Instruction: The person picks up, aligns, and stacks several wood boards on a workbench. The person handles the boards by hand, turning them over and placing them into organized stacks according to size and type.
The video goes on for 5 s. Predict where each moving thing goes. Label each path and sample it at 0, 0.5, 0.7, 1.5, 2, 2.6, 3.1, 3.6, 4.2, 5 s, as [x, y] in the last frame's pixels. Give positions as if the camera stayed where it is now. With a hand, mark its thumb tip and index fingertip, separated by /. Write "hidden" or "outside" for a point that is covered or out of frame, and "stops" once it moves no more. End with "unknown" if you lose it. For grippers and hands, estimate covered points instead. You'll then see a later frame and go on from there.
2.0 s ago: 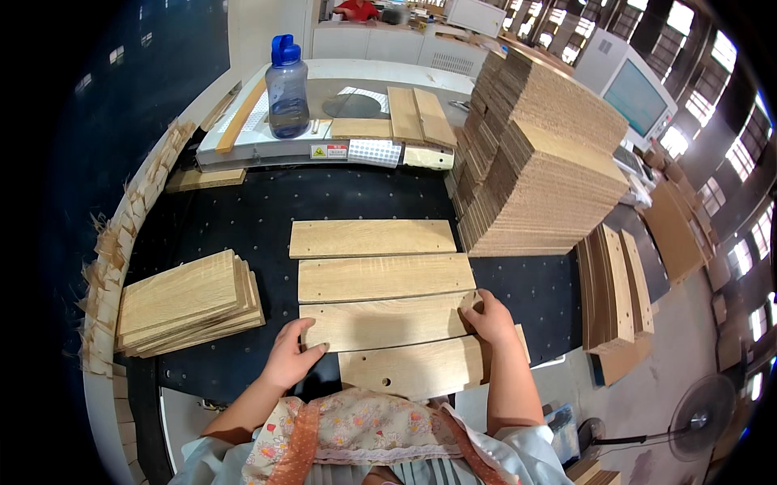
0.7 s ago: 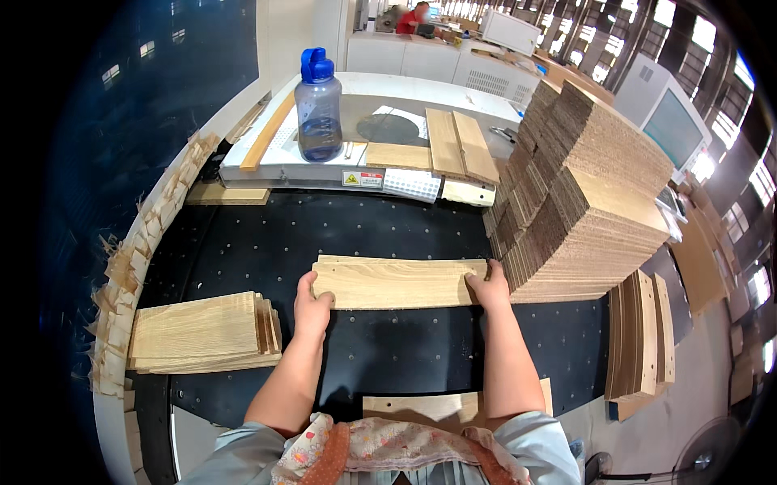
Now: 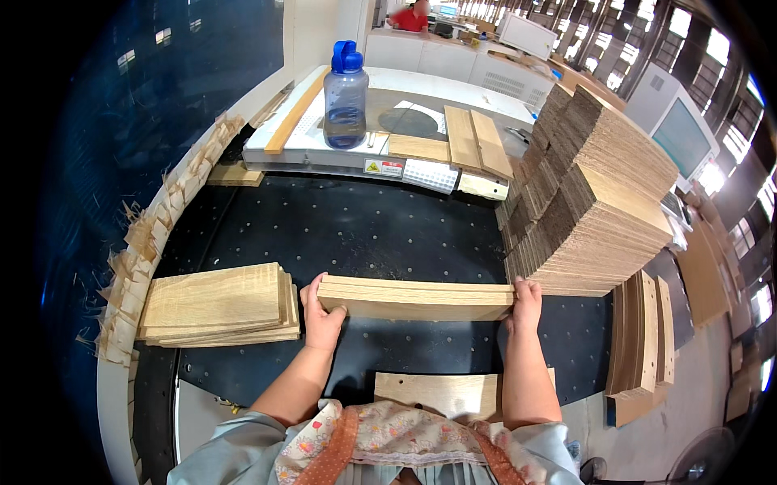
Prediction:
bundle of three wood boards with small holes: [416, 299] [416, 297] [418, 299] [422, 301] [424, 299] [418, 306] [416, 316] [445, 227] [396, 240] [404, 228]
left hand: [340, 308]/[324, 274] [341, 308]/[321, 266] [368, 316]/[375, 276] unknown
right hand: [515, 278]/[518, 280] [433, 322]/[427, 278] [435, 324]/[425, 283] [447, 325]/[439, 302] [460, 328]/[456, 316] [452, 339]/[452, 326] [450, 345]/[451, 335] [486, 308]/[499, 284] [415, 298]/[424, 256] [425, 294]/[439, 246]

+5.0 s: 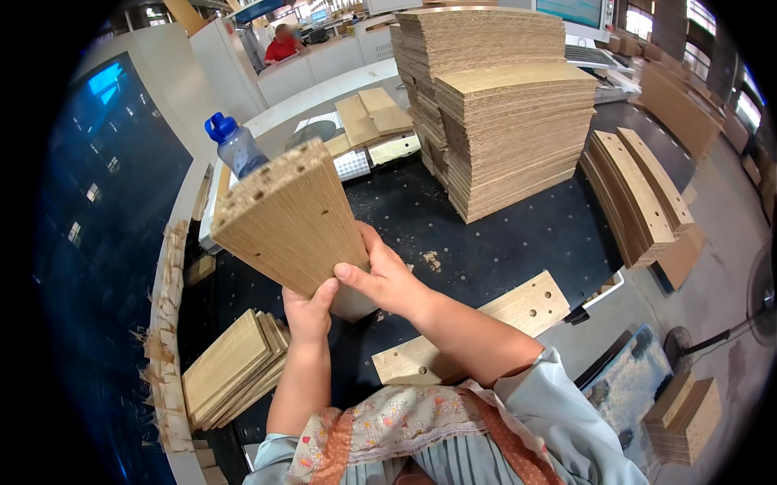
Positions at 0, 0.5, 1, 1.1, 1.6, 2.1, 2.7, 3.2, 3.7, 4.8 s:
bundle of three wood boards with small holes: [303, 230] [354, 184] [287, 210] [303, 191] [355, 224] [311, 237] [259, 285] [283, 270] [249, 268] [305, 223]
left hand: [333, 281]/[313, 251] [336, 255]/[305, 219] [382, 273]/[392, 254] [366, 278]/[380, 252] [368, 268]/[341, 220] [328, 286]/[310, 243] [289, 325]/[278, 288] [312, 322]/[301, 279] [279, 268]/[311, 271] [331, 294]/[333, 236]
right hand: [337, 272]/[344, 226] [376, 319]/[377, 301] [366, 288]/[373, 256] [371, 290]/[378, 260] [386, 298]/[387, 256] [359, 292]/[363, 250] [323, 330]/[329, 292] [343, 326]/[352, 293] [362, 371]/[350, 268] [371, 339]/[369, 242]

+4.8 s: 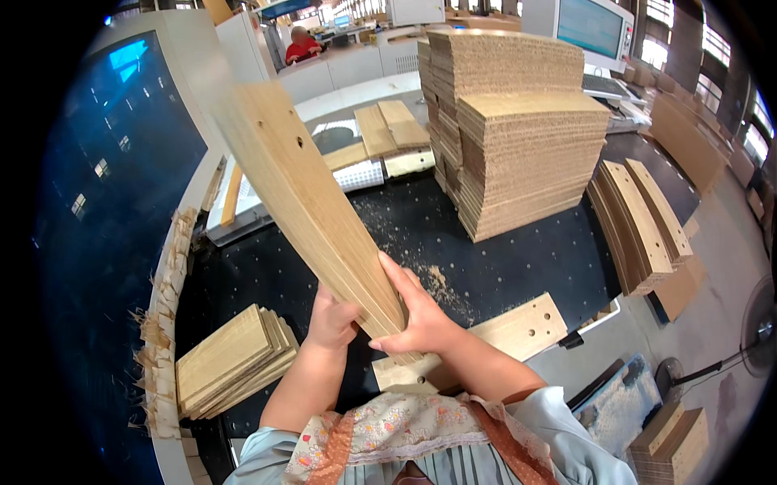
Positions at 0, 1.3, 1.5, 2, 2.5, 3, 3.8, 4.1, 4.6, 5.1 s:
bundle of three wood boards with small holes: [322, 224] [690, 217] [680, 201] [658, 201] [656, 198] [663, 200] stops
bundle of three wood boards with large holes: [488, 339] [488, 339] [488, 339] [488, 339] [488, 339] [488, 339] [459, 355] [419, 312] [405, 296] [399, 289]
left hand: [347, 296]/[351, 241] [443, 383]/[454, 354] [434, 379]/[448, 356] [430, 373]/[432, 348] [428, 371]/[431, 348] [436, 378]/[444, 356] [379, 393]/[352, 366] [346, 352]/[322, 331] [330, 349]/[309, 321] [365, 338]/[350, 290]
right hand: [377, 344]/[385, 250] [681, 278]/[706, 247] [683, 256]/[700, 223] [668, 243]/[679, 217] [665, 239]/[677, 214] [627, 269]/[636, 240] [532, 329]/[544, 298] [489, 284]/[498, 255] [475, 274]/[486, 238] [450, 291]/[431, 260]

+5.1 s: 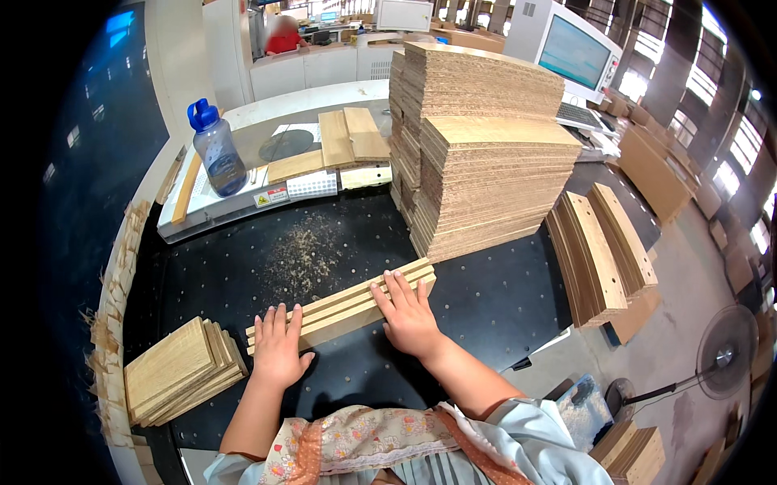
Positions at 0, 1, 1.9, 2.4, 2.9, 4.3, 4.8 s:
bundle of three wood boards with large holes: [344, 309] [348, 319] [341, 325] [339, 327] [343, 341] [342, 345] [318, 333]
left hand: [309, 357]/[294, 308] [301, 378]/[319, 356] [300, 381]/[307, 369] [297, 384]/[306, 369] [315, 404]/[323, 381] [314, 408]/[319, 385] [275, 383]/[276, 360]
right hand: [396, 315]/[377, 284] [402, 330]/[390, 325] [386, 339]/[382, 334] [386, 334]/[377, 331] [381, 356]/[375, 355] [354, 373]/[346, 371] [355, 364]/[348, 353]

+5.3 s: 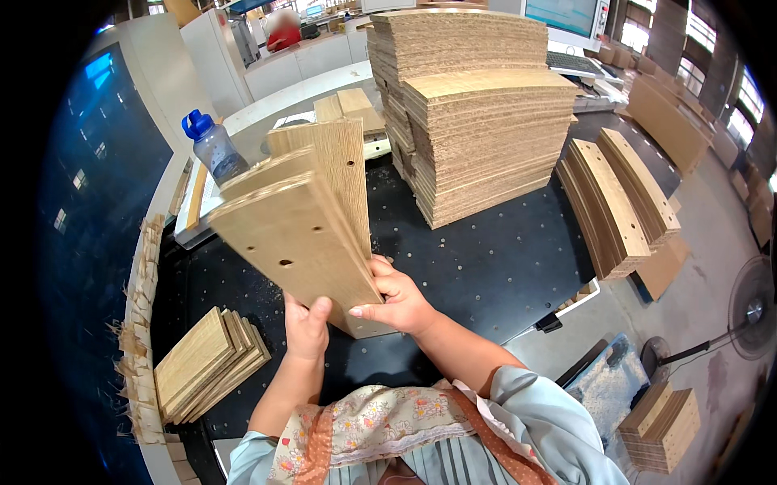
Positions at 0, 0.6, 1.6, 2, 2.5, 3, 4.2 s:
bundle of three wood boards with large holes: [310, 242] [300, 252] [345, 218] [287, 217] [392, 171] [326, 232] [286, 223]
left hand: [324, 305]/[301, 258] [326, 307]/[308, 263] [358, 260]/[339, 228] [251, 251]/[234, 224] [362, 273]/[329, 233] [351, 288]/[327, 260] [334, 277]/[302, 258]
right hand: [355, 319]/[349, 296] [352, 321]/[344, 301] [369, 286]/[379, 245] [374, 262]/[389, 219] [352, 243]/[340, 222] [349, 280]/[356, 244] [345, 322]/[378, 256]

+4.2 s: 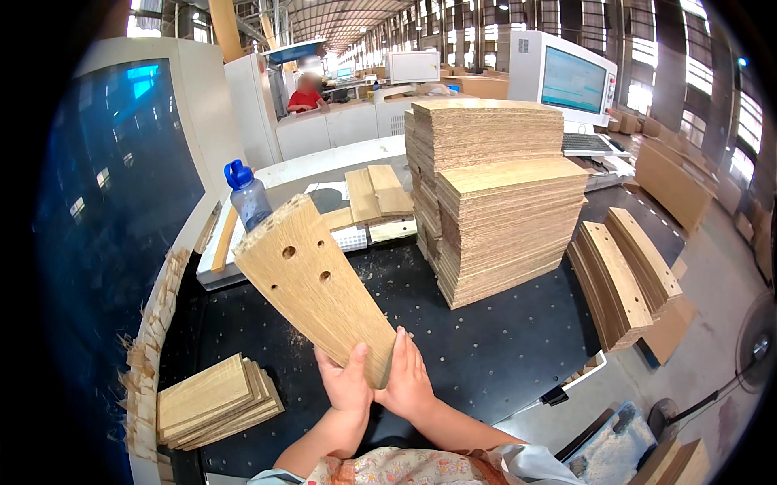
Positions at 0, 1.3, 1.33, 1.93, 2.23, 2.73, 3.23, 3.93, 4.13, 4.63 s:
bundle of three wood boards with large holes: [322, 291] [374, 318] [369, 320] [444, 302] [600, 273] [620, 252] [611, 255] [620, 262] stops
left hand: [364, 345]/[333, 324] [424, 412]/[412, 334] [422, 411]/[409, 335] [460, 368]/[433, 307] [460, 407]/[458, 361] [456, 436]/[457, 404] [457, 435]/[458, 405] [459, 425]/[464, 399] [442, 420]/[449, 407] outside
right hand: [365, 386]/[403, 330] [414, 426]/[422, 352] [413, 426]/[421, 353] [449, 414]/[451, 344] [574, 360]/[595, 305] [625, 301]/[643, 268] [618, 304]/[636, 272] [604, 286]/[619, 253] [510, 353]/[512, 324] [488, 369]/[490, 350]

